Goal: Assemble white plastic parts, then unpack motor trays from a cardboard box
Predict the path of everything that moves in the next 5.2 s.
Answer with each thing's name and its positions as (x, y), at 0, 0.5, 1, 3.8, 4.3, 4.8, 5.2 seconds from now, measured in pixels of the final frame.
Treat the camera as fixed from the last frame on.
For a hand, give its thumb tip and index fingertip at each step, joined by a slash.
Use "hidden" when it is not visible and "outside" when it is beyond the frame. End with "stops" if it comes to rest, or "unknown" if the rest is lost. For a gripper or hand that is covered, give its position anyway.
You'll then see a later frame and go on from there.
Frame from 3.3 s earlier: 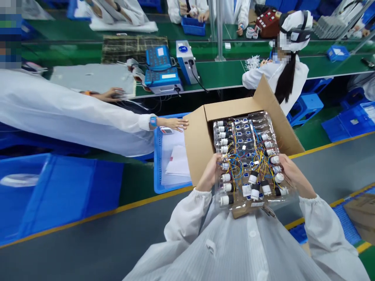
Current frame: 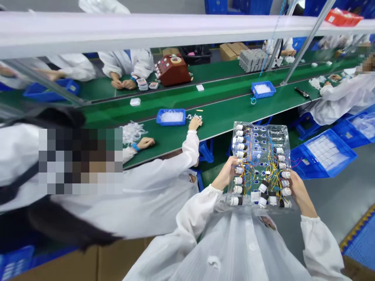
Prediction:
clear tray partly filled with wired motors: (261, 165) (260, 136) (254, 128) (237, 111) stops
large brown cardboard box: (94, 261) (94, 261) (94, 261) (94, 261) (94, 261) (94, 261) outside
left hand: (237, 163)/(238, 163) (243, 129)/(243, 130) (239, 121)/(241, 123) (239, 172)/(237, 174) unknown

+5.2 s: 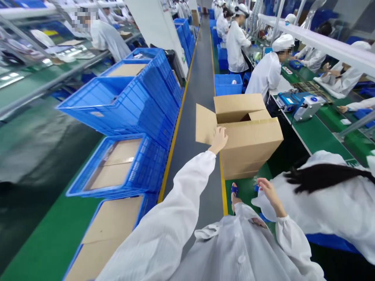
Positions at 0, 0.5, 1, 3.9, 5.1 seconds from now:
large brown cardboard box: (243, 137) (238, 131) (237, 148) (232, 129) (296, 175)
left hand: (225, 136)/(225, 130) (225, 125)/(226, 130) (219, 145)/(227, 150) unknown
right hand: (258, 181)/(256, 181) (253, 116)/(251, 116) (250, 141)/(250, 142) (231, 172)/(229, 165) outside

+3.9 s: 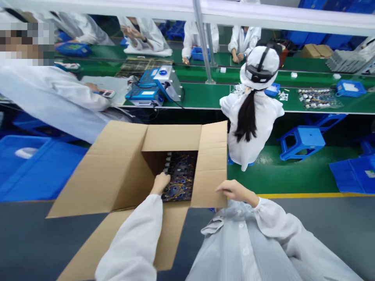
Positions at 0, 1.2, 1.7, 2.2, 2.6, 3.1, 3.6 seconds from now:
clear tray partly filled with wired motors: (318, 98) (318, 98) (318, 98) (318, 98) (313, 98) (313, 95) (313, 87)
large brown cardboard box: (161, 180) (187, 161) stops
right hand: (225, 191)/(216, 192) (307, 149)/(305, 150) (339, 135)/(337, 136) (341, 105)/(340, 103) (327, 93)/(327, 95) (324, 95)/(324, 96) (322, 96)/(322, 97)

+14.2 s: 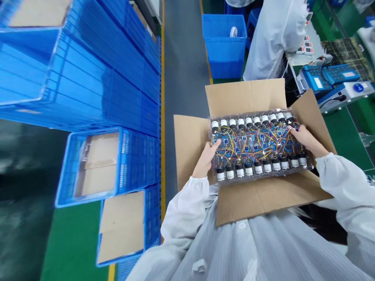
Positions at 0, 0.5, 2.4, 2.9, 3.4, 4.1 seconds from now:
clear tray full of wired motors: (258, 145) (260, 148) outside outside outside outside
left hand: (221, 139)/(217, 145) (223, 143)/(217, 148) outside outside unknown

